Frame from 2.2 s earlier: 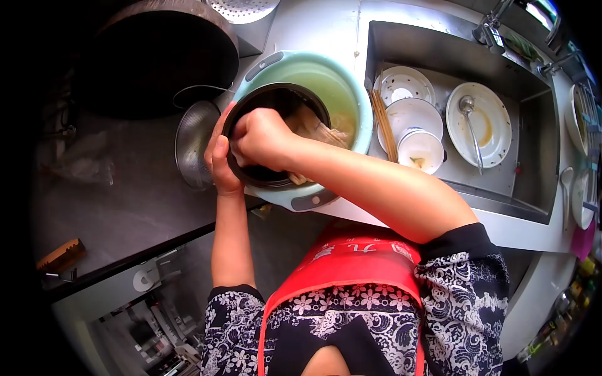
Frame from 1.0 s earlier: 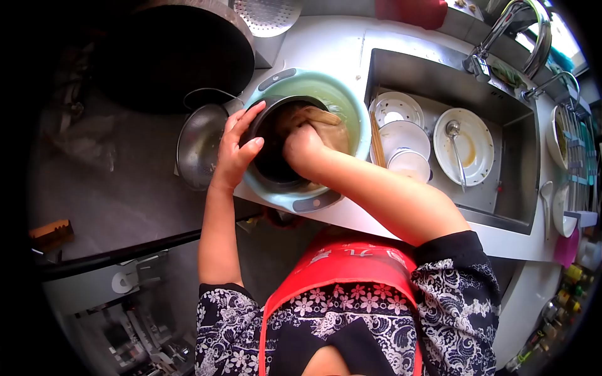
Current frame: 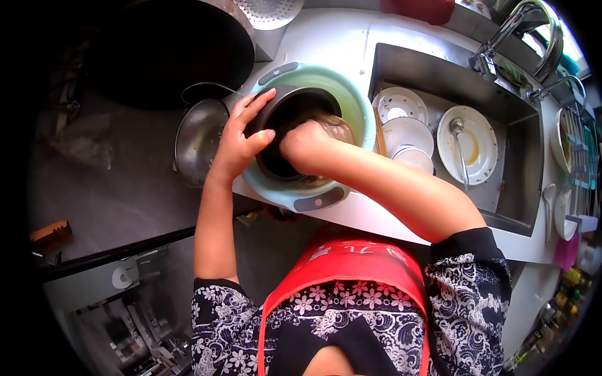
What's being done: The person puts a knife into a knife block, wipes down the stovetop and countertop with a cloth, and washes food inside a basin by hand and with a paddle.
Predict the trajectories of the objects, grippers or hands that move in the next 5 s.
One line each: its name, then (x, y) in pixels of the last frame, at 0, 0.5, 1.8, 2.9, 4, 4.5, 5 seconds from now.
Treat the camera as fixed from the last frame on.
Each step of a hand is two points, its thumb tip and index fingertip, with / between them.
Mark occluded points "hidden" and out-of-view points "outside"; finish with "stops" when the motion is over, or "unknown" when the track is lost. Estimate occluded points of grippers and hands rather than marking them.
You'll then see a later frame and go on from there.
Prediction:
black inner cooker pot: (292, 133) (294, 126) (291, 118) stops
beige dishcloth: (325, 133) (319, 131) (326, 121) (327, 117) (328, 115) (322, 110) (322, 108)
left hand: (271, 137)/(272, 93) (270, 148)/(250, 101) (263, 137)/(247, 98) (263, 138)/(251, 101) (259, 135)/(251, 100) (258, 133)/(254, 103) (259, 132)/(253, 106)
right hand: (301, 164)/(297, 160) (266, 149)/(255, 142) (276, 111)/(275, 109) (268, 122)/(267, 121) (282, 133)/(283, 130) (285, 136)/(287, 133) (288, 137)/(289, 134)

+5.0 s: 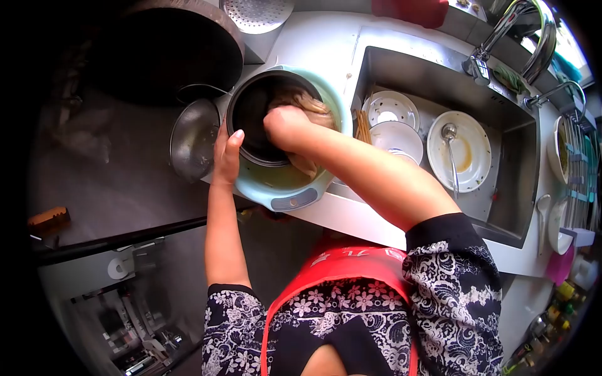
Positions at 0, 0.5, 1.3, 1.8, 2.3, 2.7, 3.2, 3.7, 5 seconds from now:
beige dishcloth: (306, 111) (309, 120) (309, 116) (300, 147) (310, 125) (312, 133) (302, 121) (305, 125) hidden
left hand: (239, 134)/(238, 108) (237, 134)/(233, 100) (240, 132)/(238, 100) (238, 131)/(240, 101) (237, 130)/(238, 99) (250, 144)/(230, 103) (251, 144)/(236, 100) (249, 142)/(237, 103) (235, 126)/(235, 96)
right hand: (271, 138)/(273, 135) (264, 129)/(266, 126) (256, 131)/(257, 129) (268, 118)/(266, 117) (282, 139)/(284, 137) (288, 140)/(290, 134) (251, 135)/(241, 125) (271, 140)/(268, 135) (274, 145)/(259, 142)

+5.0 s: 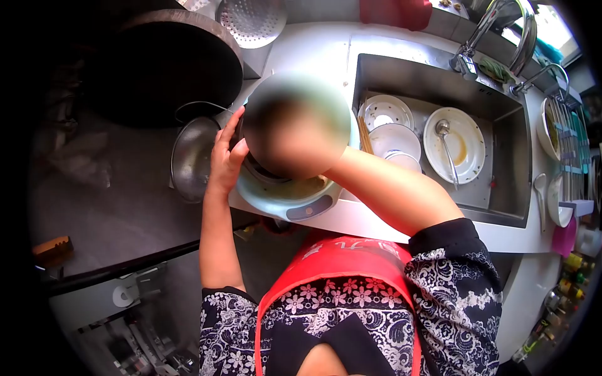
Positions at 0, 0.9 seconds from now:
right hand: (282, 157)/(266, 156) (272, 140)/(270, 134)

